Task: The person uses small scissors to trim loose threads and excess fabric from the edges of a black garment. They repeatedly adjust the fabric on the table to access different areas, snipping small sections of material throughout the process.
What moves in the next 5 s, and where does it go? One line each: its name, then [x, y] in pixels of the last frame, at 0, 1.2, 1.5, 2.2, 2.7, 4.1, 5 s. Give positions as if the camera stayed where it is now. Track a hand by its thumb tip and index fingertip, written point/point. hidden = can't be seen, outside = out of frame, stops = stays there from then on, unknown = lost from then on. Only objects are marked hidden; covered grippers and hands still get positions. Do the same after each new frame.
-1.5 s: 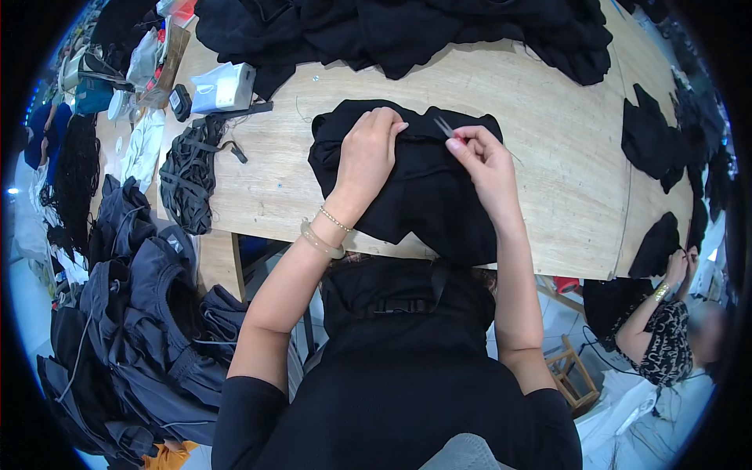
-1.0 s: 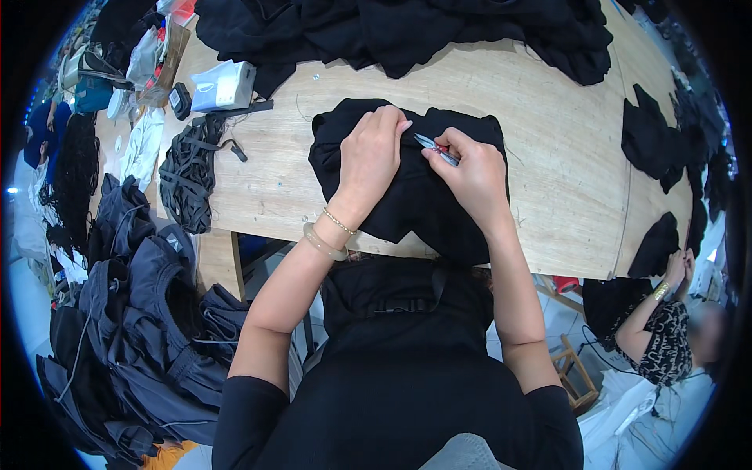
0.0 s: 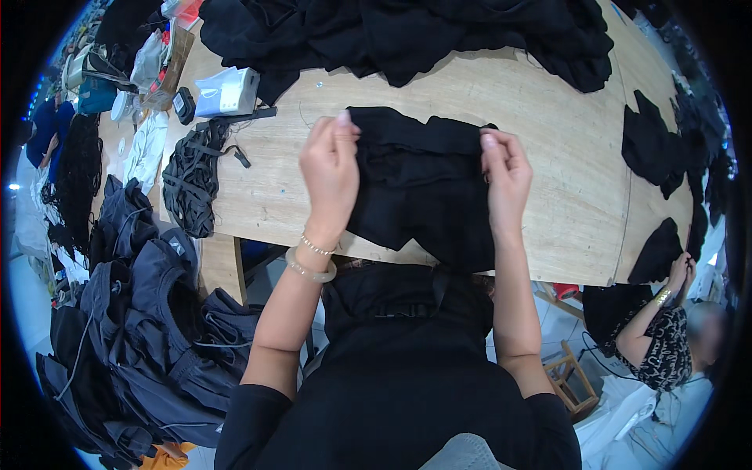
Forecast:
red-handled thread snips: [485, 143] [522, 165] [434, 151] [449, 116] [447, 116] [538, 155] [489, 122]
left hand: [347, 117]/[352, 135] [268, 102]/[256, 74] [391, 148]/[401, 122] [390, 138]/[389, 143] [417, 157]/[410, 151] [328, 137]/[325, 135] [383, 123]/[387, 108]
right hand: [488, 137]/[483, 137] [503, 157]/[503, 163] [433, 149]/[432, 132] [432, 127]/[446, 131] [431, 128]/[445, 131] [521, 150]/[515, 153] [473, 126]/[475, 119]

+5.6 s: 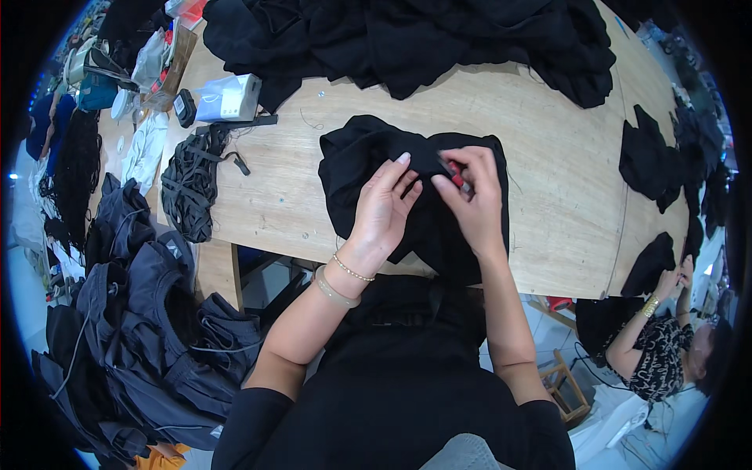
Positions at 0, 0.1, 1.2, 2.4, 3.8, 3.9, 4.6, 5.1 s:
black shorts: [423, 197] [425, 199] [426, 204] [400, 181] [400, 181] [400, 181] [417, 196] [416, 184]
red-handled thread snips: [454, 174] [462, 153] [478, 157] [556, 158] [434, 197] [431, 199] [516, 157] [527, 150]
left hand: [401, 156]/[403, 162] [401, 154]/[404, 161] [393, 152]/[415, 151] [347, 167]/[364, 161] [367, 189]/[323, 123] [369, 190]/[325, 123] [333, 171]/[338, 170] [296, 141]/[307, 122]
right hand: [442, 176]/[451, 157] [453, 168]/[463, 152] [472, 162]/[484, 162] [536, 145]/[534, 160] [383, 205]/[393, 189] [380, 208]/[390, 195] [501, 151]/[494, 161] [521, 138]/[517, 140]

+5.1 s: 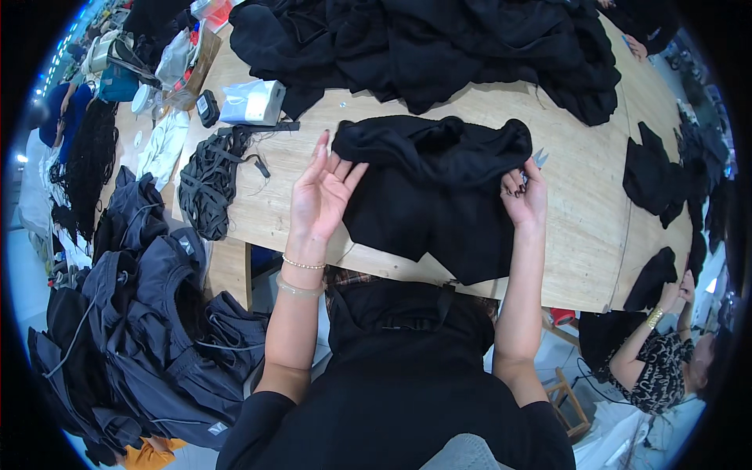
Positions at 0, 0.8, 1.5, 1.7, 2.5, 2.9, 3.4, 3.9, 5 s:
black shorts: [430, 194] [430, 183] [409, 86] [398, 84] [407, 174] [416, 177] [435, 149] [442, 158] [437, 164]
red-handled thread snips: [535, 166] [569, 119] [639, 41] [620, 102] [543, 231] [521, 223] [570, 169] [535, 188] [513, 212]
left hand: [320, 148]/[331, 130] [313, 116]/[310, 80] [135, 56]/outside [69, 272]/[34, 227] [302, 247]/[290, 241] [268, 234]/[264, 233] [263, 145]/[259, 151] [477, 194]/[491, 175] [455, 194]/[464, 191]
right hand: [528, 154]/[525, 156] [554, 133]/[559, 124] [607, 45]/[595, 28] outside [524, 224]/[517, 224] [508, 221]/[510, 225] [547, 156]/[547, 162] [511, 183]/[512, 183] [500, 216]/[515, 210]

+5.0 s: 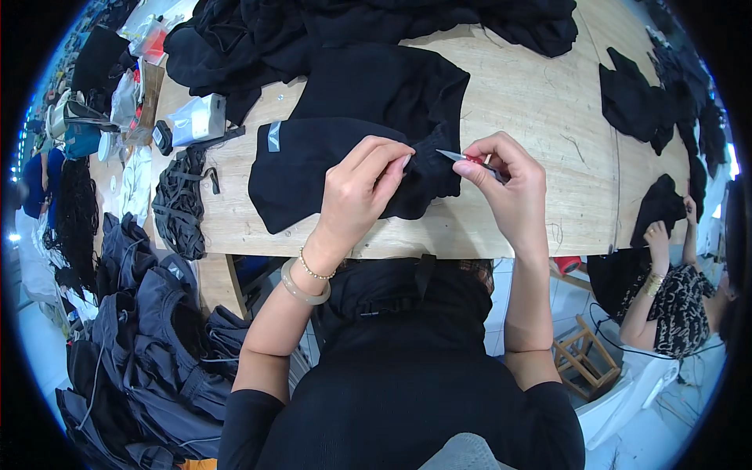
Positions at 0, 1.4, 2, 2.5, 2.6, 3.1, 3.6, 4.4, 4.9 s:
black shorts: [362, 129] [365, 130] [364, 139] [367, 139] [367, 138] [364, 137] [365, 136] [363, 135] [378, 138]
red-handled thread snips: [469, 161] [462, 139] [494, 151] [421, 140] [420, 139] [405, 141] [392, 156] [391, 155] [515, 183]
left hand: [398, 156]/[406, 151] [344, 125]/[346, 115] [377, 195]/[369, 169] [375, 177]/[375, 165] [380, 176]/[380, 164] [372, 170]/[372, 163] [369, 167]/[368, 161] [365, 162]/[364, 158] [459, 210]/[458, 198]
right hand: [455, 169]/[472, 158] [441, 147]/[445, 156] [462, 147]/[463, 148] [408, 145]/[409, 154] [407, 145]/[409, 154] [402, 145]/[406, 139] [392, 161]/[400, 152] [395, 156]/[400, 147] [500, 181]/[496, 187]

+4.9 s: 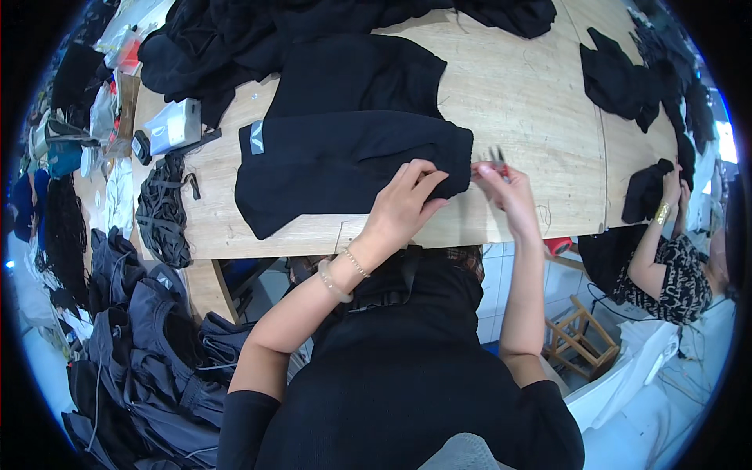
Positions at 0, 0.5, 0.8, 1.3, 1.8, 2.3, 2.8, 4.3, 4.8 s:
black shorts: [353, 129] [359, 127] [365, 127] [369, 123] [369, 125] [371, 125] [356, 127] [340, 115] [347, 120]
red-handled thread snips: [498, 166] [485, 167] [482, 166] [486, 154] [470, 170] [475, 158] [502, 173] [489, 50] [402, 150]
left hand: [442, 197]/[440, 184] [405, 149]/[405, 159] [429, 176]/[431, 167] [425, 171]/[426, 167] [431, 182]/[433, 174] [427, 171]/[427, 169] [425, 276]/[432, 257] [300, 166]/[298, 173] [356, 190]/[325, 125]
right hand: [482, 164]/[479, 170] [466, 168]/[464, 170] [465, 168]/[462, 169] [479, 161]/[473, 168] [452, 175]/[458, 182] [471, 164]/[472, 167] [484, 162]/[480, 171] [438, 70]/[442, 73] [359, 166]/[369, 164]

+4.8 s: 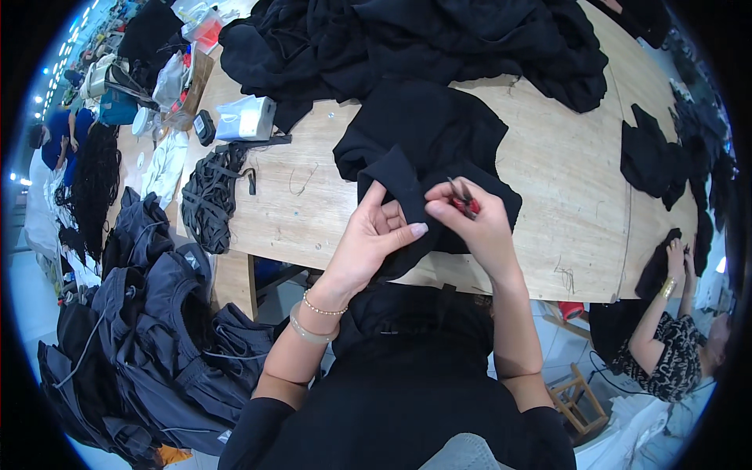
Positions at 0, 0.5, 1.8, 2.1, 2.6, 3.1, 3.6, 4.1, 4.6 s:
black shorts: [429, 164] [425, 170] [423, 172] [425, 172] [421, 167] [422, 163] [421, 154] [411, 161] [409, 159]
red-handled thread snips: [465, 201] [466, 213] [575, 183] [493, 165] [445, 187] [437, 211] [415, 182] [410, 176] [402, 176]
left hand: [423, 226]/[405, 162] [387, 186]/[402, 192] [373, 171]/[385, 186] [396, 182]/[400, 176] [398, 184]/[402, 175] [382, 177]/[387, 182] [384, 186]/[384, 180] [354, 168]/[357, 174] [357, 170]/[359, 175]
right hand: [428, 206]/[435, 207] [422, 213]/[432, 185] [555, 164]/[544, 176] [489, 173]/[493, 167] [434, 207]/[439, 168] [414, 195]/[411, 177] [391, 175]/[410, 167] [400, 187]/[421, 175] [395, 186]/[413, 173]

